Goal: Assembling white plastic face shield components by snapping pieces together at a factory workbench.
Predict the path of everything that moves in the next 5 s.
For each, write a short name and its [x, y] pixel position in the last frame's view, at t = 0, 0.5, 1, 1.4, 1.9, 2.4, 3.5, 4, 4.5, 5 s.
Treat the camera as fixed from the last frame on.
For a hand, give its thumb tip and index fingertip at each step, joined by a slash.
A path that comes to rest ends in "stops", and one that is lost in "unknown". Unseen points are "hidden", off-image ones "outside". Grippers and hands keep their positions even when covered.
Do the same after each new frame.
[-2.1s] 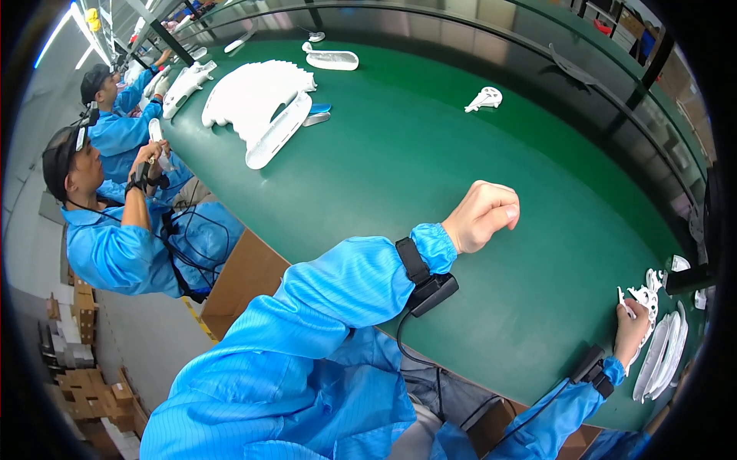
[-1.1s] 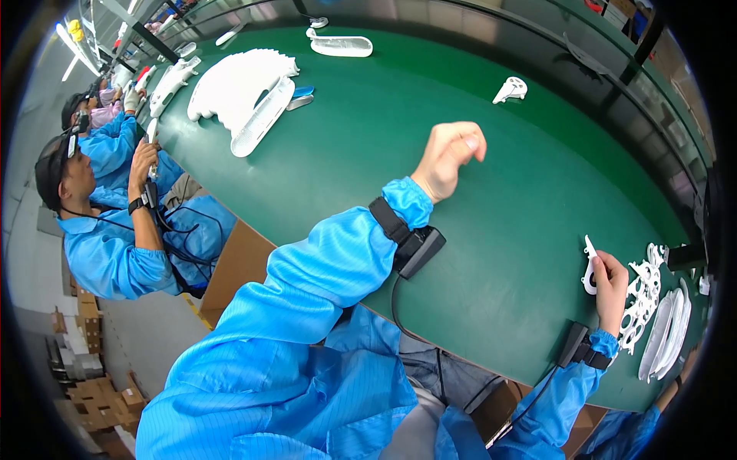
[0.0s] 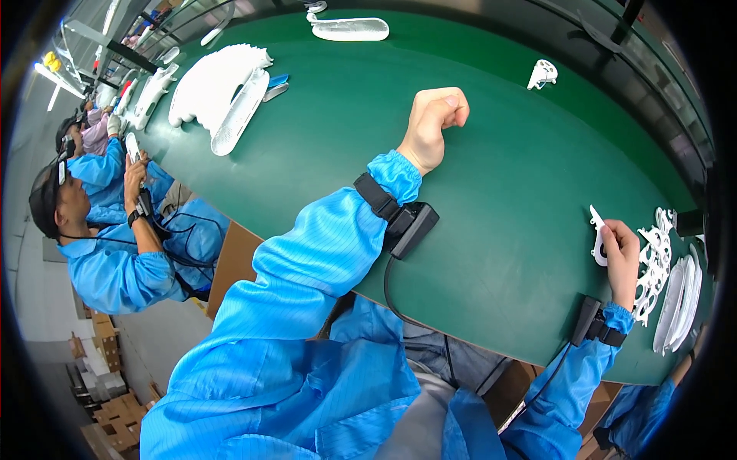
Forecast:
white ring-shaped plastic lever: [599, 236] [599, 238] [598, 227] [596, 227] [594, 224] [601, 207] [533, 173] [530, 171] [527, 168] [525, 165]
white curved perforated plastic shell: [350, 29] [350, 29] [350, 29] [350, 29] [446, 39] [520, 55] [524, 163] [537, 168] [533, 162] [527, 157]
left hand: [452, 98]/[457, 126] [478, 116]/[472, 143] [474, 118]/[469, 142] [436, 93]/[444, 109] [400, 34]/[407, 15] [466, 41]/[466, 26] [509, 173]/[509, 162] [496, 166]/[513, 141] [501, 161]/[505, 154] [509, 156]/[512, 150]
right hand: [604, 227]/[600, 230] [604, 228]/[601, 233] [603, 224]/[602, 219] [598, 248]/[613, 220] [594, 252]/[608, 224] [599, 234]/[616, 209] [535, 203]/[545, 181] [540, 200]/[550, 193] [536, 197]/[545, 190] [532, 194]/[539, 186]

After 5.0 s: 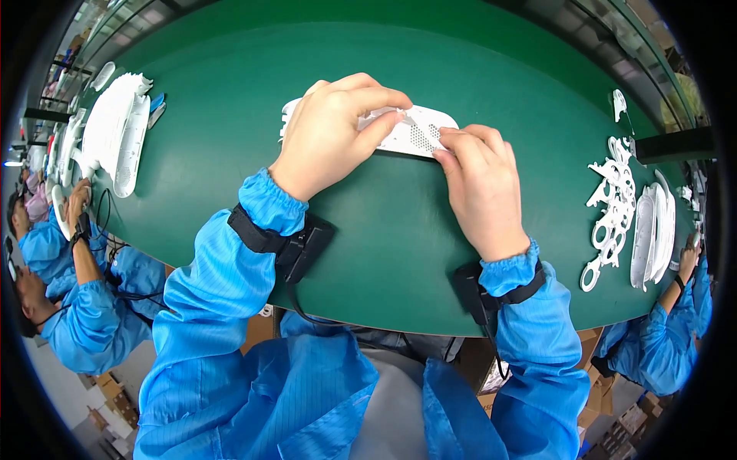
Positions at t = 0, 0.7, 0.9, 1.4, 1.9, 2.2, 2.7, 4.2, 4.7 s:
white curved perforated plastic shell: [374, 128] [356, 126] [353, 140] [259, 200] outside [659, 153] stops
white ring-shaped plastic lever: hidden hidden hidden hidden hidden hidden [599, 113] [485, 108] [488, 122]
left hand: [397, 116]/[401, 107] [400, 157]/[400, 121] [398, 156]/[394, 121] [395, 126]/[396, 70] [365, 99]/[360, 85] [349, 85]/[348, 64] [348, 75]/[357, 64] [362, 123]/[367, 114] [354, 118]/[377, 122]
right hand: [439, 153]/[445, 141] [415, 187]/[437, 142] [406, 190]/[431, 143] [421, 156]/[439, 105] [446, 53]/[468, 14] [592, 134]/[609, 111] [599, 123]/[597, 120] [483, 127]/[483, 95] unknown

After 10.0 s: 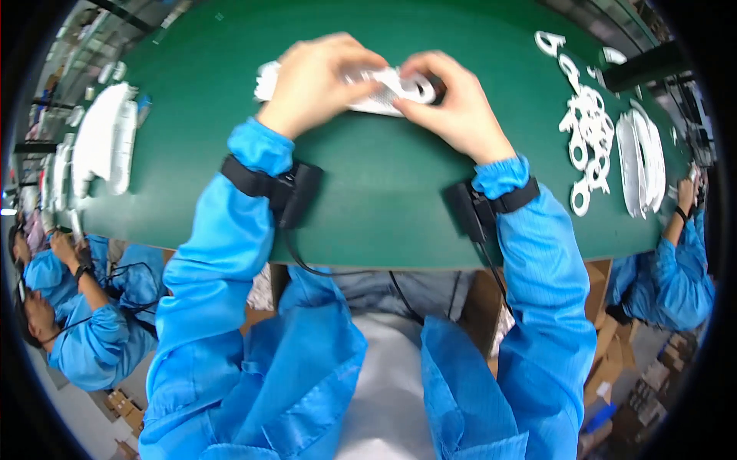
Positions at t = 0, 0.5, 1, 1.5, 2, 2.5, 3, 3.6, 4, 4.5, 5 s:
white ring-shaped plastic lever: [409, 85] [393, 87] [393, 81] [393, 83] hidden hidden hidden hidden hidden hidden hidden
white curved perforated plastic shell: [349, 90] [308, 78] [307, 79] [322, 67] [335, 82] [360, 31] outside outside outside outside [528, 10]
left hand: [375, 85]/[377, 66] [365, 79]/[371, 72] [374, 83]/[374, 67] [373, 110]/[380, 72] [363, 118]/[375, 85] [341, 85]/[335, 25] [360, 71]/[357, 37] [333, 59]/[338, 44] [322, 56]/[328, 46] [311, 52]/[321, 47] [333, 46]/[342, 45]
right hand: [400, 104]/[407, 80] [411, 115]/[411, 108] [410, 105]/[409, 95] [410, 105]/[408, 97] [395, 146]/[399, 105] [401, 110]/[422, 55] [464, 28]/outside [571, 98]/[588, 91] [555, 71]/[570, 69] [523, 33]/[529, 24] [587, 42]/[596, 30]

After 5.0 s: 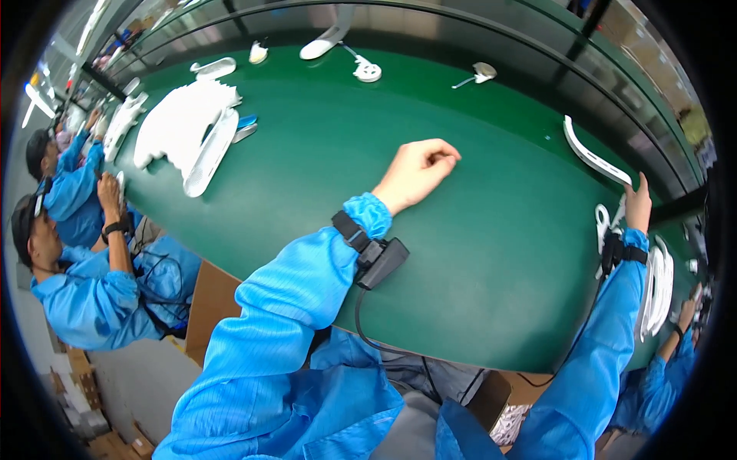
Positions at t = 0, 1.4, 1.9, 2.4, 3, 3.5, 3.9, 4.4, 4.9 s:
white curved perforated plastic shell: [594, 156] [638, 204] stops
white ring-shaped plastic lever: hidden [534, 197] [548, 189] [536, 196] [535, 190] [534, 187] [534, 188] [533, 192] [545, 196]
white curved perforated plastic shell: [328, 38] [357, 35] [481, 222] [472, 227] [440, 214] [210, 139] [213, 161] [237, 159] [264, 157]
white curved perforated plastic shell: [214, 68] [214, 68] [214, 68] [214, 68] [214, 68] [214, 68] [214, 68] [318, 63] [453, 174]
left hand: [450, 161]/[455, 160] [337, 37]/[321, 35] [480, 227]/[502, 188] [461, 158]/[449, 168] [429, 219]/[424, 181] [219, 151]/[210, 145] [215, 124]/[203, 102] [304, 70]/[310, 43] [451, 164]/[447, 151]
right hand: [629, 182]/[639, 171] [530, 213]/[532, 208] [551, 198]/[550, 193] [542, 208]/[546, 203] [548, 208]/[549, 205] [545, 202]/[547, 201] [544, 203]/[545, 202] [540, 208]/[543, 206] [547, 205]/[548, 203]

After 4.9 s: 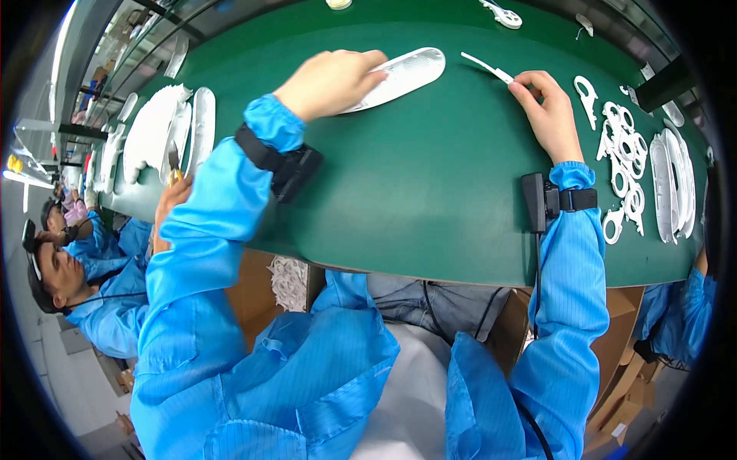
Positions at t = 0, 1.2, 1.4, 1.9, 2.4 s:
white ring-shaped plastic lever: [495, 71] [433, 91] [428, 92] hidden hidden
white curved perforated plastic shell: [386, 80] [378, 105] stops
left hand: [379, 71]/[378, 63] [414, 93]/[415, 83] [413, 91]/[413, 81] [415, 125]/[413, 97] [423, 119]/[415, 92]
right hand: [511, 87]/[514, 86] [449, 111]/[453, 101] [444, 110]/[442, 101] [427, 150]/[438, 108] [432, 149]/[443, 105]

